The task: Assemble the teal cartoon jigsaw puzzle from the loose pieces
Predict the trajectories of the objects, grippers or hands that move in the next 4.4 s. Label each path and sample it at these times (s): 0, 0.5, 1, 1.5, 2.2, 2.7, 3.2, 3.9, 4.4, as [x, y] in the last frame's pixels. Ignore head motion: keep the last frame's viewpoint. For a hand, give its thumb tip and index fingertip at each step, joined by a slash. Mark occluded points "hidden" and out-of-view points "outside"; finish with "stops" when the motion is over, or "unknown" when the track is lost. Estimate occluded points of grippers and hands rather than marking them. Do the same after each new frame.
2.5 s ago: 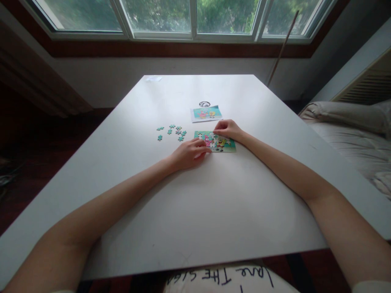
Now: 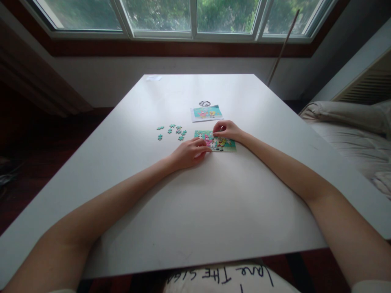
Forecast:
right hand: [213, 135]/[214, 134] [213, 131]/[216, 132] [213, 135]/[215, 133] [215, 128]/[215, 129] stops

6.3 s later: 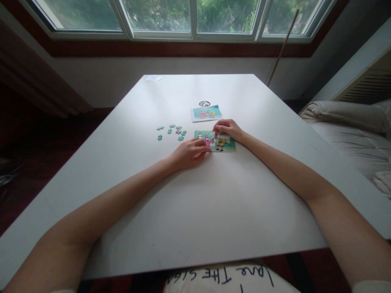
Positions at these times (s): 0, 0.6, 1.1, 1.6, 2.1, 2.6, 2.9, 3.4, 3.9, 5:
left hand: [205, 152]/[211, 152] [205, 151]/[211, 152] [205, 152]/[211, 152] [205, 151]/[211, 152] [205, 152]/[211, 152] [205, 152]/[211, 152] [205, 151]/[211, 152] [205, 152]/[211, 153] [201, 144]/[205, 144] [177, 133]/[182, 125]
right hand: [215, 128]/[214, 132] [215, 128]/[214, 132] [216, 127]/[214, 132] [216, 127]/[215, 131] [216, 126]/[215, 130] [215, 127]/[215, 132] [216, 127]/[215, 132] [215, 129]/[215, 135] [215, 129]/[214, 134] [222, 118]/[219, 123]

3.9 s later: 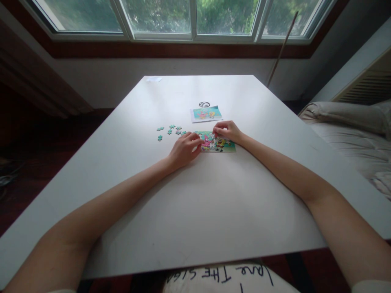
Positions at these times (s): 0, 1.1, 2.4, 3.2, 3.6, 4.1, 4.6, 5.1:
pink and teal puzzle piece: [178, 133] [178, 133] [177, 133] [178, 133] [178, 134] [183, 134] [196, 138] [202, 142]
left hand: [201, 145]/[204, 145] [177, 134]/[182, 126] [177, 134]/[179, 127] [178, 135]/[183, 127] [177, 135]/[183, 127] [182, 132]/[186, 125] [196, 138]/[194, 131] [203, 143]/[200, 137]
right hand: [215, 130]/[214, 135] [222, 119]/[218, 124] [220, 119]/[218, 124] [221, 120]/[218, 124] [221, 121]/[218, 124] [218, 124]/[216, 127] [211, 131]/[210, 133] [202, 143]/[205, 143]

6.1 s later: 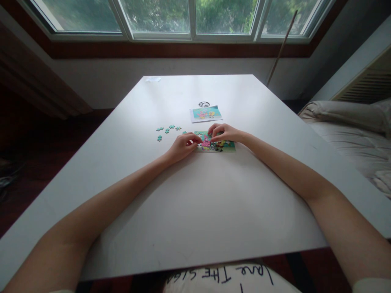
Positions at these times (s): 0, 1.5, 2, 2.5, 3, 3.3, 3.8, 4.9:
left hand: [197, 143]/[202, 144] [197, 143]/[202, 144] [197, 143]/[202, 144] [197, 143]/[202, 144] [193, 141]/[199, 141] [183, 137]/[186, 126] [184, 138]/[189, 128] [186, 139]/[192, 129]

